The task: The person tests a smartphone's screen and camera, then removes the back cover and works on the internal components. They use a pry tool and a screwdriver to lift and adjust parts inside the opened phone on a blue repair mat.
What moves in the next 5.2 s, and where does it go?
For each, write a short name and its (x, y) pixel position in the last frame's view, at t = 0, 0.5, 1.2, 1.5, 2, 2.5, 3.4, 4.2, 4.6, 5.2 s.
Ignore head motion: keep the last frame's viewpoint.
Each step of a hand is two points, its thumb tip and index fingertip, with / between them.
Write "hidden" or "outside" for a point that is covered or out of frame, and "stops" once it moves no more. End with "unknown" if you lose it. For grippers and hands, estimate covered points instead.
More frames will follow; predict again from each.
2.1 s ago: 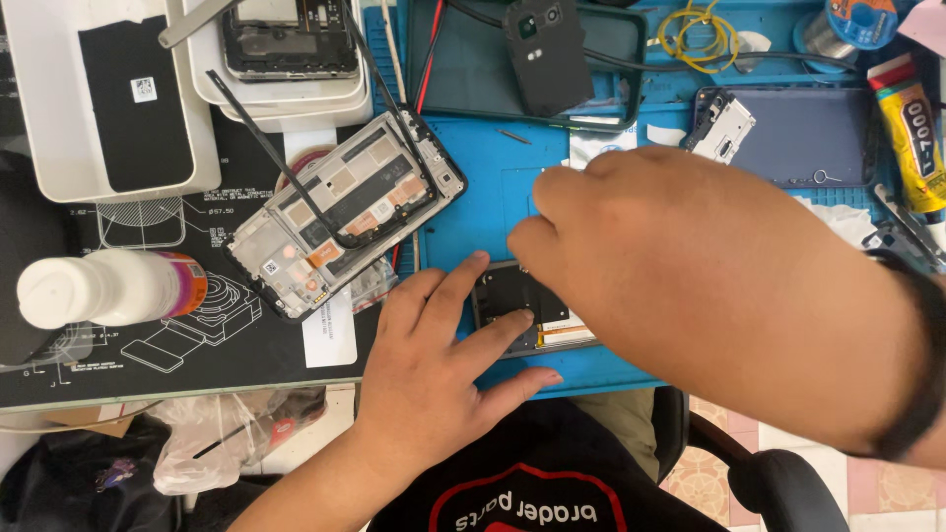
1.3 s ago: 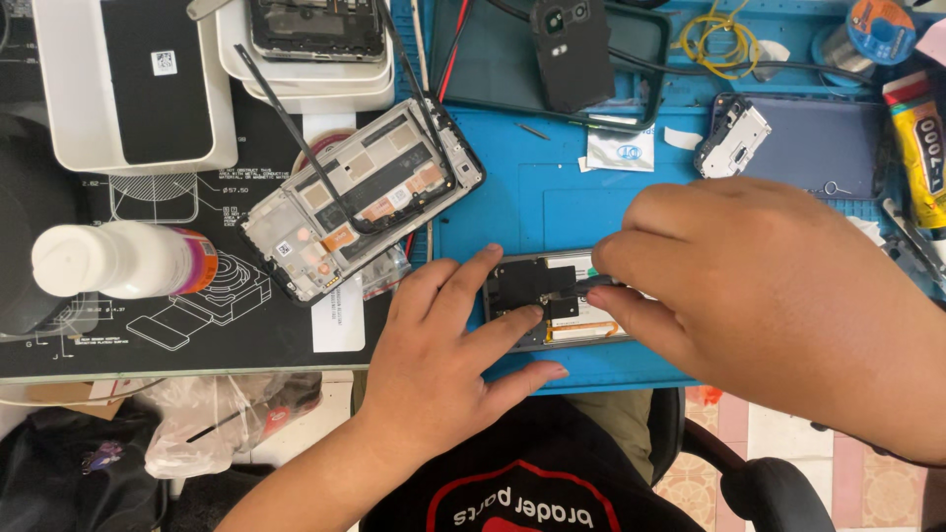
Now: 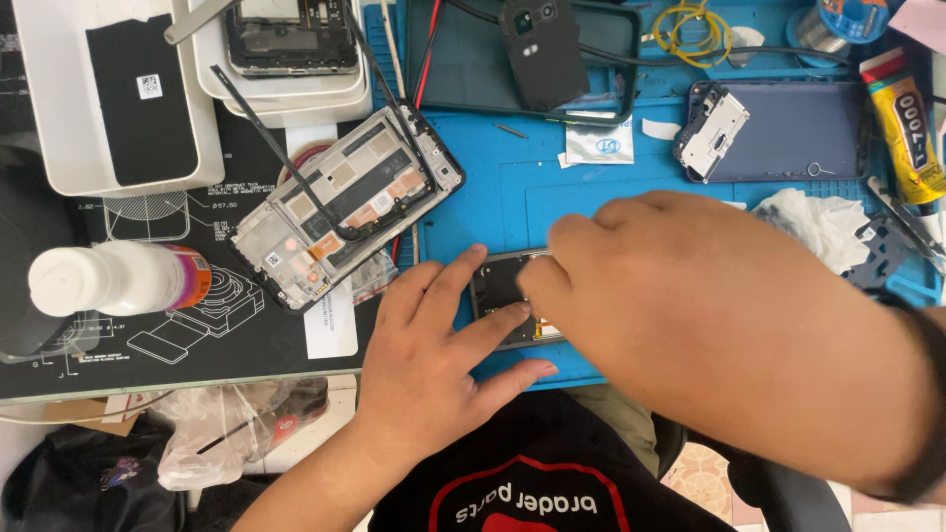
small metal screwdriver: hidden hidden (603, 294) (636, 301) (646, 302) (645, 307) (589, 289) hidden hidden hidden
left hand: (542, 368)/(521, 309) (541, 368)/(502, 315) (505, 351)/(482, 307) (522, 339)/(510, 323) (528, 333)/(518, 308) (517, 339)/(508, 324) (510, 379)/(382, 230) (497, 363)/(398, 244) (499, 358)/(416, 242) (496, 352)/(435, 246)
right hand: (599, 329)/(574, 295) (600, 320)/(592, 290) (620, 316)/(635, 269) (655, 320)/(668, 279) (668, 315)/(681, 287) (662, 325)/(674, 291) (638, 302)/(611, 266) (552, 346)/(493, 310) (549, 339)/(531, 306) (530, 338)/(498, 294)

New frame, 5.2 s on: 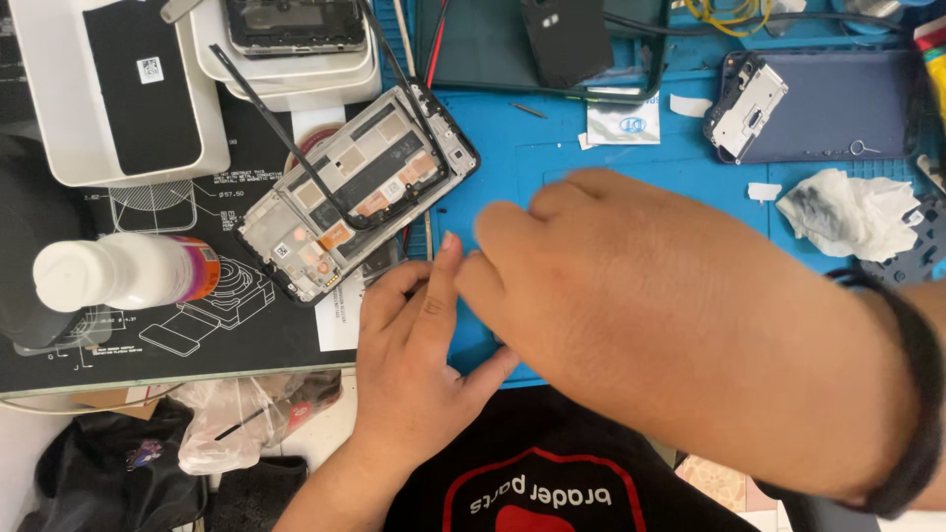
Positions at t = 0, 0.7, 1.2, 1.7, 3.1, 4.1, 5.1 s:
small metal screwdriver: hidden (571, 266) (649, 309) (654, 310) (626, 326) (605, 339) hidden
left hand: (514, 345)/(450, 236) (521, 356)/(462, 257) (559, 368)/(550, 338) (540, 364)/(537, 350) (503, 369)/(506, 354) (528, 358)/(450, 236) (528, 355)/(469, 240)
right hand: (554, 335)/(520, 288) (571, 290)/(610, 255) (687, 325)/(700, 284) (694, 315)/(700, 298) (645, 345)/(653, 319) (639, 380)/(646, 360) (634, 387)/(592, 354)

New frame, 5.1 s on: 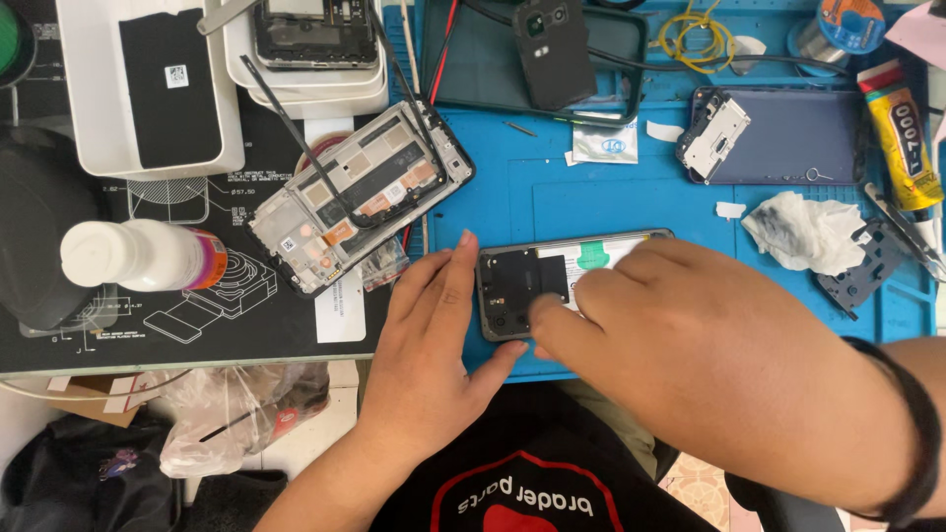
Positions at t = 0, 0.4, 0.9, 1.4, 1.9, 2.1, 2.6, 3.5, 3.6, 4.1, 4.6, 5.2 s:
left hand: (514, 346)/(464, 234) (512, 344)/(466, 233) (525, 343)/(476, 236) (529, 344)/(476, 235) (527, 344)/(451, 224) (525, 342)/(455, 226) (524, 344)/(459, 231) (525, 349)/(467, 238) (520, 354)/(465, 238) (625, 315)/(583, 169) (890, 326)/outside (945, 322)/outside
right hand: (608, 368)/(570, 336) (607, 373)/(575, 345) (593, 359)/(602, 350) (596, 360)/(614, 349) (622, 232)/(616, 208) (627, 234)/(631, 214) outside outside outside outside (857, 347)/(888, 338) (860, 377)/(884, 362)

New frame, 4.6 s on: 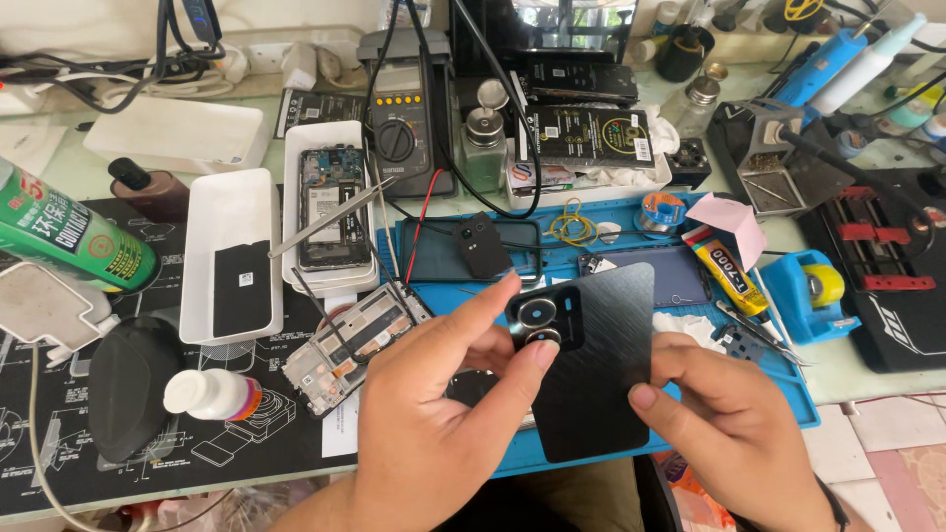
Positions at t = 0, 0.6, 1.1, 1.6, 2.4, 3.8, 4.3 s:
dark green phone back cover with two camera rings: (588, 362) (609, 377) (616, 390) (626, 398) (632, 400) (813, 448) (871, 456)
left hand: (542, 360)/(513, 280) (550, 355)/(525, 312) (531, 357)/(528, 325) (540, 377)/(538, 335) (483, 338)/(536, 283) (613, 355)/(708, 353) (646, 364)/(708, 352)
right hand: (640, 400)/(656, 393) (645, 418)/(655, 407) (654, 423)/(661, 410) (661, 433)/(661, 410) (667, 435)/(652, 409) (714, 395)/(744, 348) (723, 399)/(760, 357)

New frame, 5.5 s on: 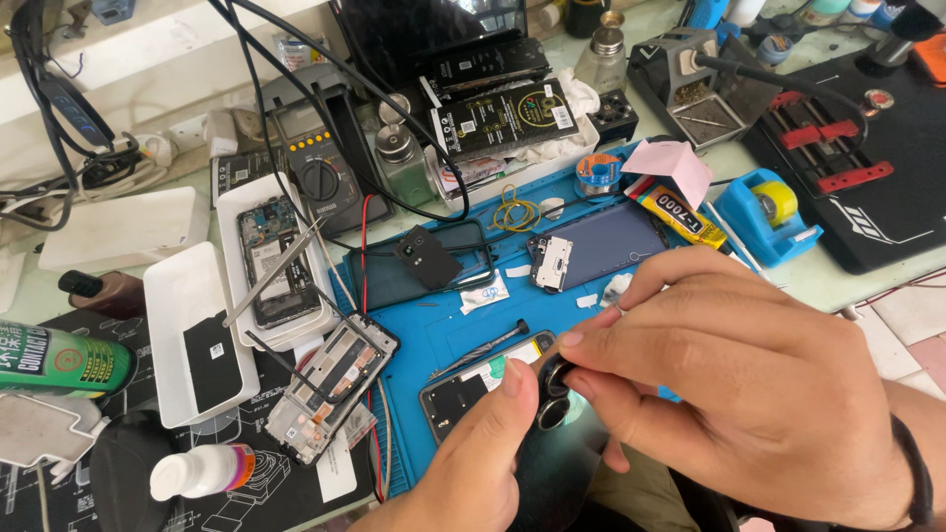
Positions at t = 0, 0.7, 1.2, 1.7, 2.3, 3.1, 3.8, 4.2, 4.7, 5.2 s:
dark green phone back cover with two camera rings: (562, 452) (564, 451) (563, 456) (559, 450) (564, 455) (547, 428) (526, 404) (543, 421) (548, 430) (551, 432)
left hand: (510, 357)/(615, 333) (514, 359)/(617, 363) (508, 366)/(612, 398) (499, 353)/(607, 392) (513, 362)/(615, 396) (481, 328)/(581, 316) (450, 316)/(549, 281) (479, 318)/(568, 286) (492, 326)/(571, 289) (499, 335)/(575, 295)
right hand: (583, 379)/(585, 344) (577, 392)/(591, 345) (593, 382)/(591, 345) (569, 397)/(582, 339) (591, 365)/(603, 341) (622, 291)/(628, 283) (616, 299)/(620, 283) (530, 370)/(537, 336) (540, 374)/(552, 347) (550, 387)/(560, 352)

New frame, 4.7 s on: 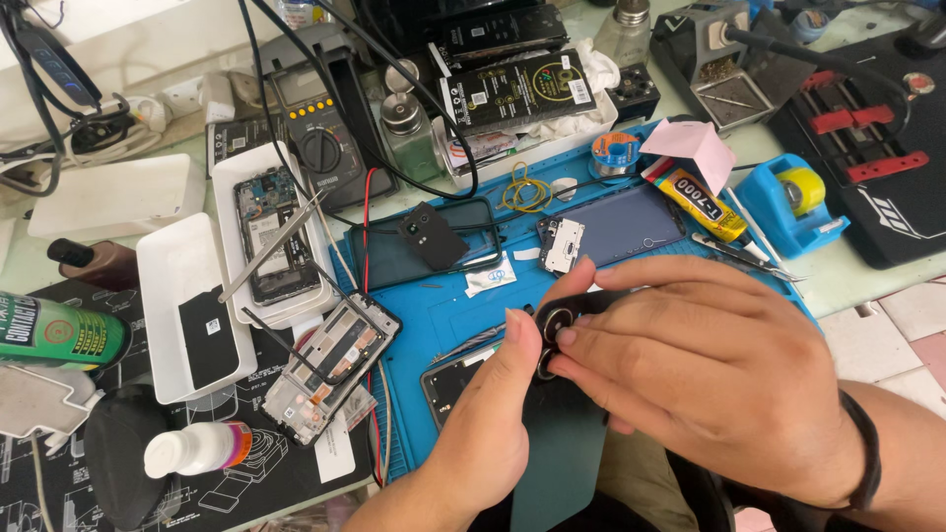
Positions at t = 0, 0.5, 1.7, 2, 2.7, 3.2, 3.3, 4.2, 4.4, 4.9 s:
small metal screwdriver: (473, 341) (473, 341) (473, 341) (473, 341) (473, 341) (473, 341) (473, 341) (473, 341) (473, 341) (411, 353)
dark green phone back cover with two camera rings: (563, 424) (567, 427) (578, 433) (570, 435) (496, 398) (474, 382) (484, 377) (533, 92) (533, 101) (533, 101)
left hand: (508, 313)/(591, 276) (515, 323)/(595, 282) (518, 333)/(607, 296) (511, 330)/(594, 297) (417, 319)/(481, 269) (368, 338)/(422, 265) (373, 339)/(428, 259) outside/(613, 478) (617, 491)/(623, 466) outside/(603, 517)
right hand: (562, 368)/(577, 340) (572, 381)/(587, 346) (570, 393)/(603, 332) (567, 361)/(591, 329) (622, 307)/(608, 295) (600, 372)/(586, 346) (576, 410)/(555, 386) (555, 95)/(555, 78) (566, 83)/(568, 71) (490, 345)/(467, 333)

